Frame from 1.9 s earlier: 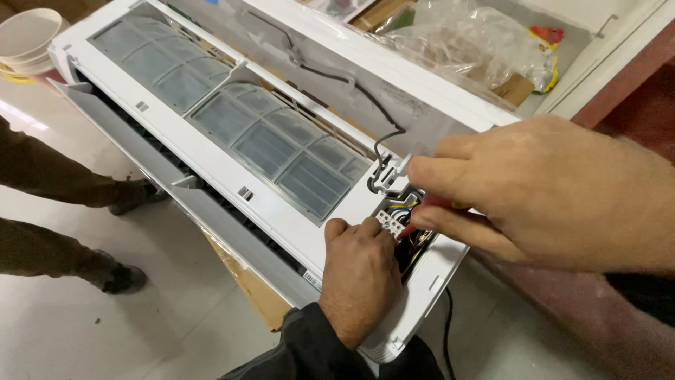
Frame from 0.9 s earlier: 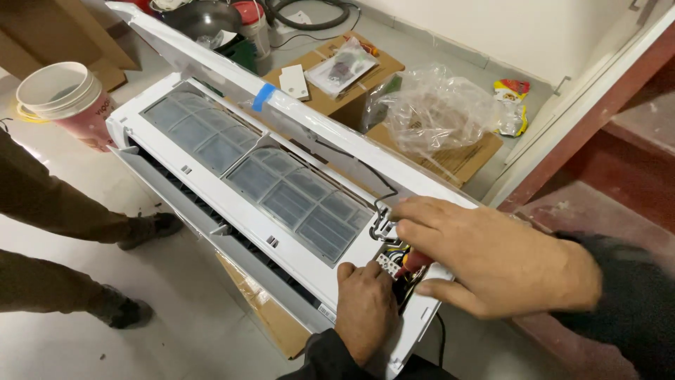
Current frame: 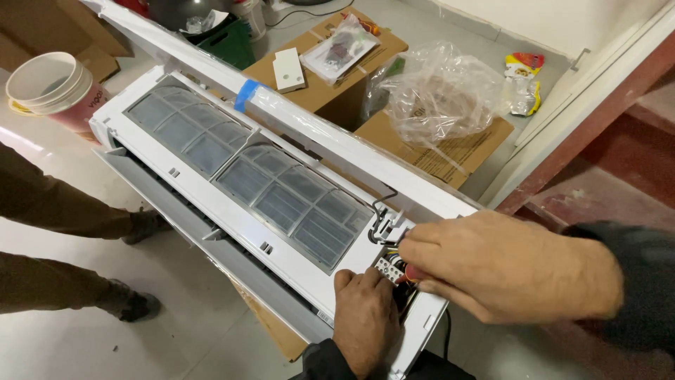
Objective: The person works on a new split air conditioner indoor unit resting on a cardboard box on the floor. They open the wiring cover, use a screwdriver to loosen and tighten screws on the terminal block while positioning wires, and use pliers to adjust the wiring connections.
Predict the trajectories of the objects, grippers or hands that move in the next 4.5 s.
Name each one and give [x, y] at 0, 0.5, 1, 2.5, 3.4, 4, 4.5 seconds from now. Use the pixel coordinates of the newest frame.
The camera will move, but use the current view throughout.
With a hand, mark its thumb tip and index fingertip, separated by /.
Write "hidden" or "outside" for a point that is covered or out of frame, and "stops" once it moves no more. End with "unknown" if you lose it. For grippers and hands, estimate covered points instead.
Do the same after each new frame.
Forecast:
right hand: [419, 294]/[424, 266] [420, 306]/[433, 278] [415, 291]/[434, 272] [424, 298]/[423, 278] [437, 291]/[417, 272] [464, 306]/[430, 302] [456, 297]/[418, 280]

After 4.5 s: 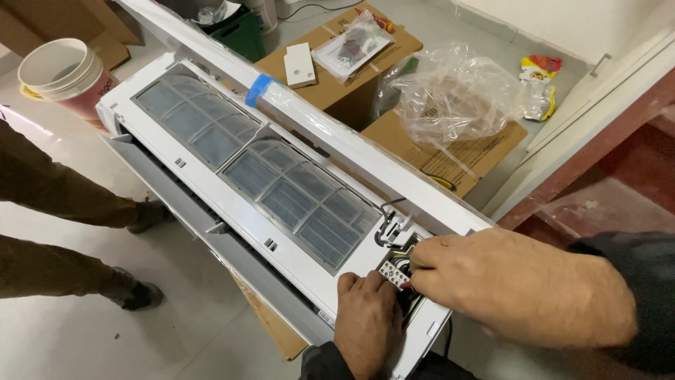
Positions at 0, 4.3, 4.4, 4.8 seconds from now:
red and yellow screwdriver: [408, 282] hidden hidden outside
left hand: [397, 300]/[394, 299] [386, 280]/[382, 281] [383, 279]/[380, 278] [388, 293]/[383, 281]

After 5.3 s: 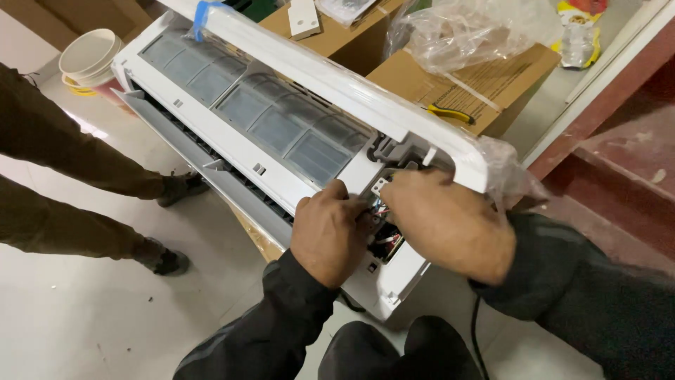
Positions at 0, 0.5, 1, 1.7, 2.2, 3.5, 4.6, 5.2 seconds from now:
red and yellow screwdriver: hidden hidden hidden hidden [448, 304] [274, 117] [398, 105] [400, 73]
yellow and green pliers: [447, 113] [447, 113] [447, 113] [447, 113] [447, 113] [447, 113] [541, 344] outside
white air conditioner front panel with blue tape: [301, 65] [288, 64] [285, 63] [240, 72] outside stops
left hand: [370, 221]/[365, 214] [363, 225]/[359, 224] [355, 232]/[354, 234] [353, 263]/[355, 232] [358, 248]/[367, 226] [175, 131]/[201, 105] [399, 91]/[407, 91] outside/[232, 42]
right hand: [396, 216]/[393, 203] [394, 211]/[394, 206] [395, 219]/[395, 217] [385, 236]/[395, 220] [399, 256]/[426, 248] [599, 30]/[637, 27] [579, 316]/[552, 330] outside

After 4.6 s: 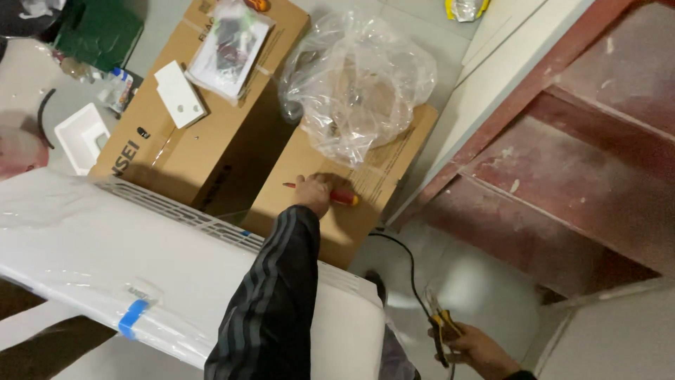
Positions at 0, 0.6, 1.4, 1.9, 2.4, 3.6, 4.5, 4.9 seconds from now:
yellow and green pliers: [440, 321] outside [374, 339] [304, 349] [306, 301] hidden [364, 346] [368, 337]
left hand: [327, 193]/[333, 183] outside [357, 379]/[365, 379] outside [285, 351]/[285, 336] [302, 317]/[310, 295] outside outside
right hand: [447, 334]/[440, 332] outside outside outside [334, 361]/[335, 350] [345, 367]/[338, 348] outside/[377, 368] [370, 377]/[386, 355]

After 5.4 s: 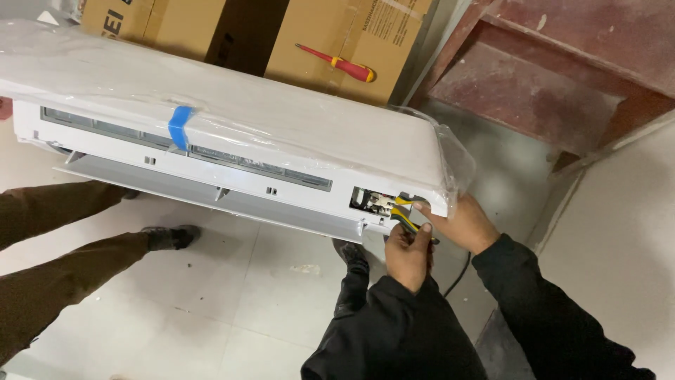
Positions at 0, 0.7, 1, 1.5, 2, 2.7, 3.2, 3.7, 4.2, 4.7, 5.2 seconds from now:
yellow and green pliers: [403, 210] [399, 213] [399, 211] [396, 212] [391, 218] [387, 196] [391, 189] [387, 195] [388, 193] [395, 191] [394, 188]
left hand: [427, 225]/[421, 234] [361, 204]/[361, 201] [362, 203]/[368, 202] [360, 203]/[359, 196] [359, 197]/[358, 189] [354, 186]/[357, 173] [378, 207]/[383, 221] [347, 190]/[360, 176] [358, 183]/[363, 174] [361, 181]/[360, 176] [359, 181]/[357, 176]
right hand: [417, 206]/[423, 193] [413, 204]/[416, 194] [412, 203]/[413, 187] [408, 208]/[412, 204] [394, 251]/[413, 208] [410, 206]/[413, 198] [410, 201]/[415, 194] [406, 211]/[401, 196] [404, 208]/[401, 187] [396, 219]/[401, 190] [399, 211]/[402, 184]

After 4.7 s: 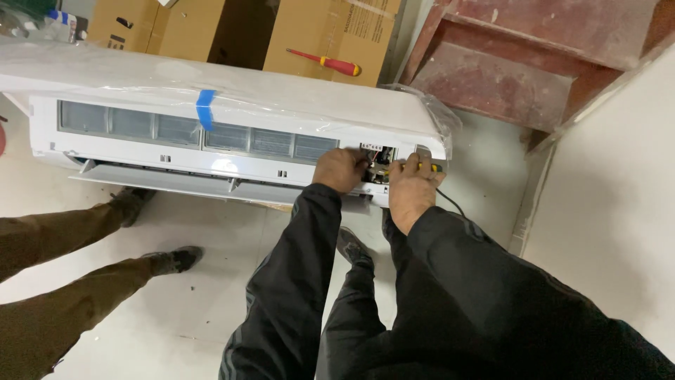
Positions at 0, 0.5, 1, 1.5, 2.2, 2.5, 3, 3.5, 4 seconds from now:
yellow and green pliers: [399, 169] [397, 168] [394, 166] [389, 171] [391, 176] [386, 169] [440, 208] [424, 209] [407, 182]
left hand: [365, 164]/[363, 161] [363, 165]/[360, 161] [363, 165]/[363, 159] [334, 165]/[333, 161] [361, 243]/[354, 233] [371, 252]/[366, 241] [369, 189]/[366, 172] [372, 167]/[367, 161] [374, 173]/[369, 171]
right hand: [403, 195]/[404, 167] [404, 189]/[404, 163] [398, 184]/[400, 161] [408, 181]/[408, 161] [407, 190]/[407, 161] [406, 175]/[408, 165] [441, 222]/[451, 219] [428, 223]/[436, 218] [414, 197]/[421, 191]

